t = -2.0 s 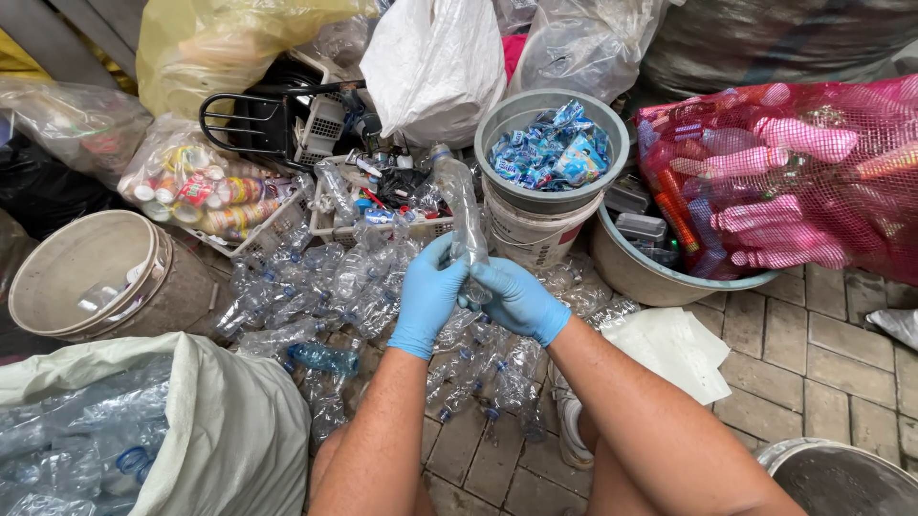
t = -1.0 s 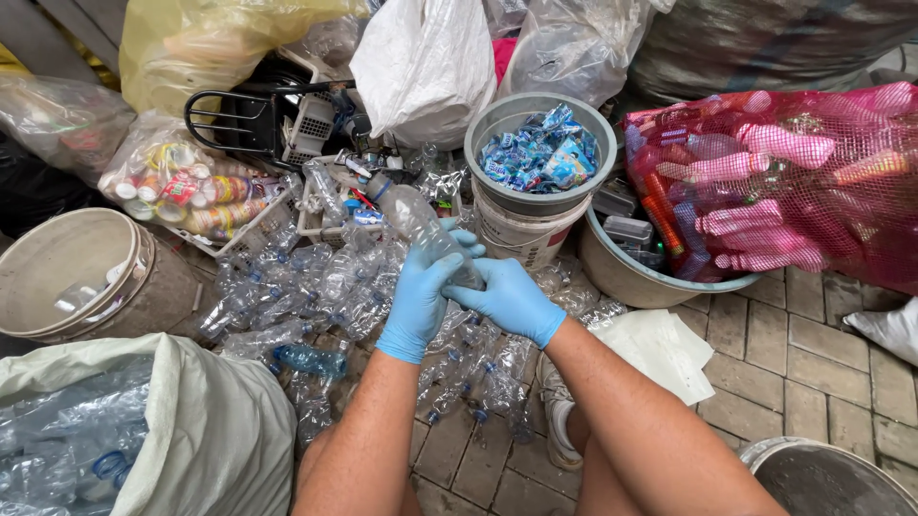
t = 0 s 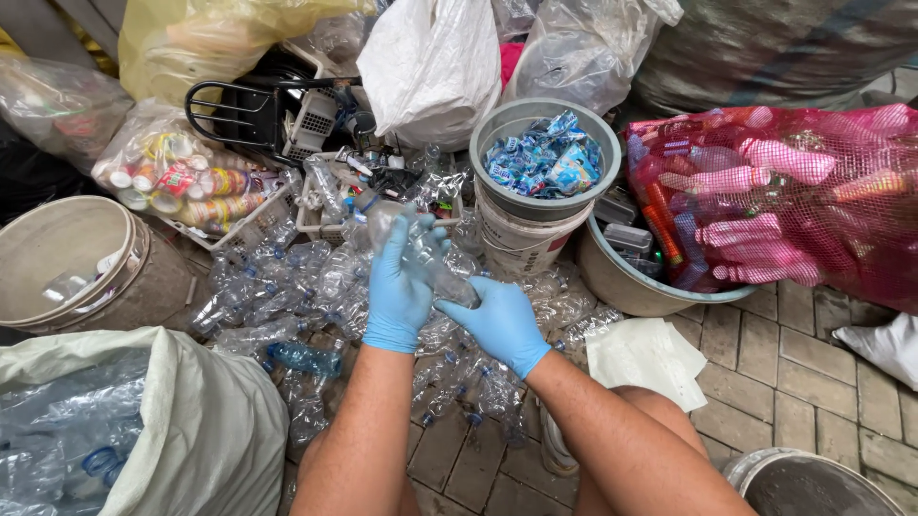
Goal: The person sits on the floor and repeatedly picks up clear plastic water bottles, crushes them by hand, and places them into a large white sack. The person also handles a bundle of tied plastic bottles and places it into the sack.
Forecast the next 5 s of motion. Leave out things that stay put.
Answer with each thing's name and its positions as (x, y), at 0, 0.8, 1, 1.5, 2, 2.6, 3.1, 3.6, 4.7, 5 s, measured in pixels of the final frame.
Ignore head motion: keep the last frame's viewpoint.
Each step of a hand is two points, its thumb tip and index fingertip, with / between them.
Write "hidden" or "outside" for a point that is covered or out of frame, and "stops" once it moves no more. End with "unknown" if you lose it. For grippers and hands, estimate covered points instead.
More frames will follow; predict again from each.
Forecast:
clear plastic water bottle: (419, 258) (408, 279) (410, 273) (452, 305) (404, 277) (458, 237) (436, 257) (450, 257) (487, 274) (489, 270)
left hand: (393, 218)/(404, 211) (326, 225)/(381, 241) (333, 236)/(391, 240) (437, 242)/(454, 299) (324, 226)/(384, 243) (484, 254)/(474, 248) (443, 226)/(434, 224) (467, 245)/(453, 219) (490, 271)/(491, 256) (489, 265)/(491, 252)
right hand: (440, 303)/(465, 309) (439, 327)/(467, 326) (447, 326)/(471, 328) (442, 387)/(465, 380) (428, 325)/(445, 322) (447, 284)/(448, 313) (440, 303)/(443, 321) (455, 280)/(452, 275) (494, 266)/(494, 260) (498, 260)/(497, 257)

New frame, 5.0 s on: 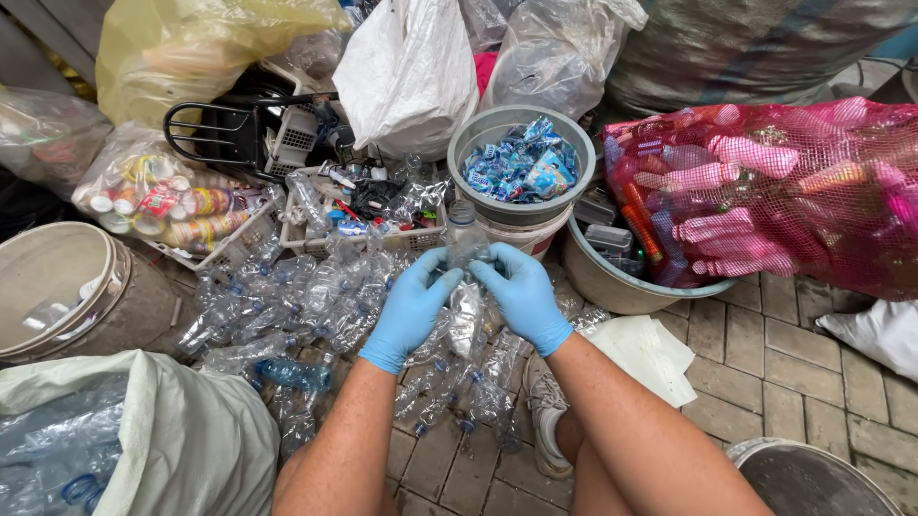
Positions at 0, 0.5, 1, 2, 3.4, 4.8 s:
left hand: (464, 270)/(465, 257) (451, 269)/(457, 252) (433, 259)/(455, 251) (469, 265)/(457, 239) (468, 260)/(476, 256) (468, 260)/(459, 265)
right hand: (473, 265)/(472, 261) (464, 267)/(460, 267) (497, 239)/(431, 277) (477, 250)/(447, 253) (465, 257)/(456, 253) (477, 251)/(466, 263)

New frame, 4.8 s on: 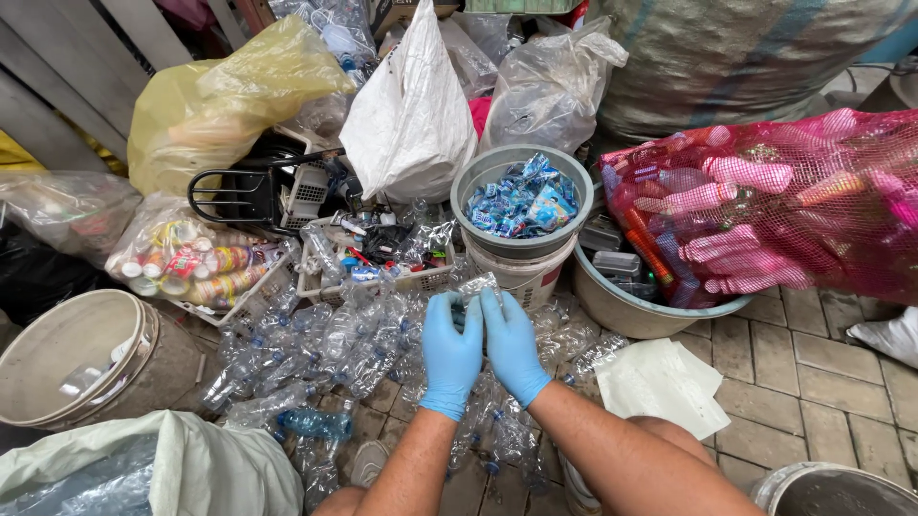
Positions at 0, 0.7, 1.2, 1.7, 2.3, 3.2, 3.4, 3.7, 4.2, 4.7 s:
clear plastic water bottle: (475, 298) (454, 309) (426, 328) (439, 310) (467, 300) (452, 345) (457, 349) (460, 350) (430, 331) (434, 316)
left hand: (475, 300)/(466, 306) (432, 302)/(453, 309) (381, 297)/(413, 311) (381, 294)/(421, 304) (461, 289)/(460, 318) (428, 287)/(446, 336) (437, 292)/(435, 344) (444, 303)/(441, 351) (391, 276)/(411, 321) (398, 272)/(423, 290)
right hand: (483, 290)/(474, 303) (449, 312)/(474, 329) (428, 347)/(448, 316) (451, 309)/(462, 304) (450, 323)/(456, 322) (453, 397)/(477, 376) (444, 407)/(472, 387) (440, 414)/(456, 409) (434, 373)/(458, 353) (421, 340)/(458, 343)

